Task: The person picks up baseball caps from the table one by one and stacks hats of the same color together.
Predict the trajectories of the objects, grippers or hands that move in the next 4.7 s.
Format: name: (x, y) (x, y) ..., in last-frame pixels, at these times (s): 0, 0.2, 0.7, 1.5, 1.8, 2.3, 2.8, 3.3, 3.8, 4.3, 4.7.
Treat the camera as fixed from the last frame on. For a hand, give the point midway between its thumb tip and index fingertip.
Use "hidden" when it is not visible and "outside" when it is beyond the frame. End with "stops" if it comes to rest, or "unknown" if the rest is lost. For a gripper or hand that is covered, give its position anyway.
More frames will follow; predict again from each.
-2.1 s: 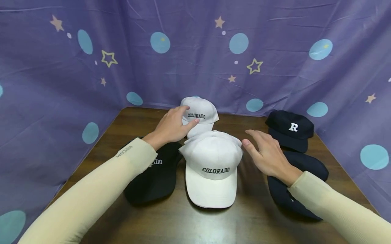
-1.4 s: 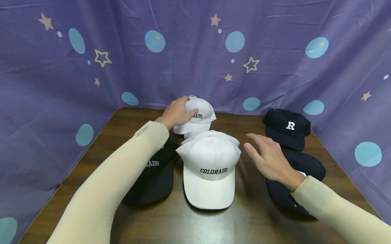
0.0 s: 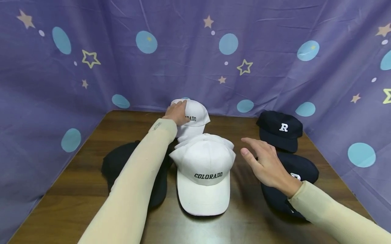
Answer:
white Colorado baseball cap: (191, 119) (191, 121) (191, 123) (192, 113) (191, 104) (195, 100) (206, 114) (211, 140) (208, 161) (209, 172) (207, 179)
left hand: (183, 110) (182, 112) (181, 114) (181, 104) (179, 93) (182, 87) (193, 100) (203, 122) (203, 142) (204, 156) (204, 158)
right hand: (237, 146) (237, 146) (241, 145) (245, 145) (245, 146) (249, 147) (252, 146) (256, 144) (256, 143) (254, 143) (253, 145)

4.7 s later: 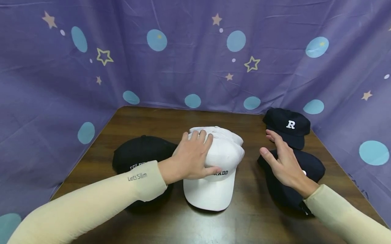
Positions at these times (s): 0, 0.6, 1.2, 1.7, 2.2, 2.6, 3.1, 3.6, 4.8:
left hand: (211, 152) (207, 152) (208, 151) (207, 150) (198, 143) (191, 145) (186, 150) (190, 150) (234, 151)
right hand: (259, 140) (258, 142) (262, 140) (269, 136) (277, 128) (281, 123) (283, 117) (285, 115) (282, 118)

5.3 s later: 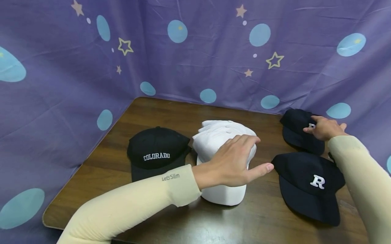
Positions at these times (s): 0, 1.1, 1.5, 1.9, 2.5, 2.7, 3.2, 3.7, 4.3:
navy cap with letter R: (304, 129) (304, 126) (314, 120) (319, 134) (328, 166) (321, 170) (319, 173) (311, 181) (298, 181)
navy cap with letter R: (309, 186) (309, 186) (309, 186) (309, 186) (309, 186) (309, 186) (309, 186) (309, 186) (279, 196)
left hand: (261, 153) (255, 150) (251, 148) (248, 146) (248, 145) (248, 145) (248, 146) (247, 145) (244, 145)
right hand: (302, 122) (310, 118) (322, 110) (331, 122) (335, 151) (330, 158) (316, 166) (304, 165) (288, 165)

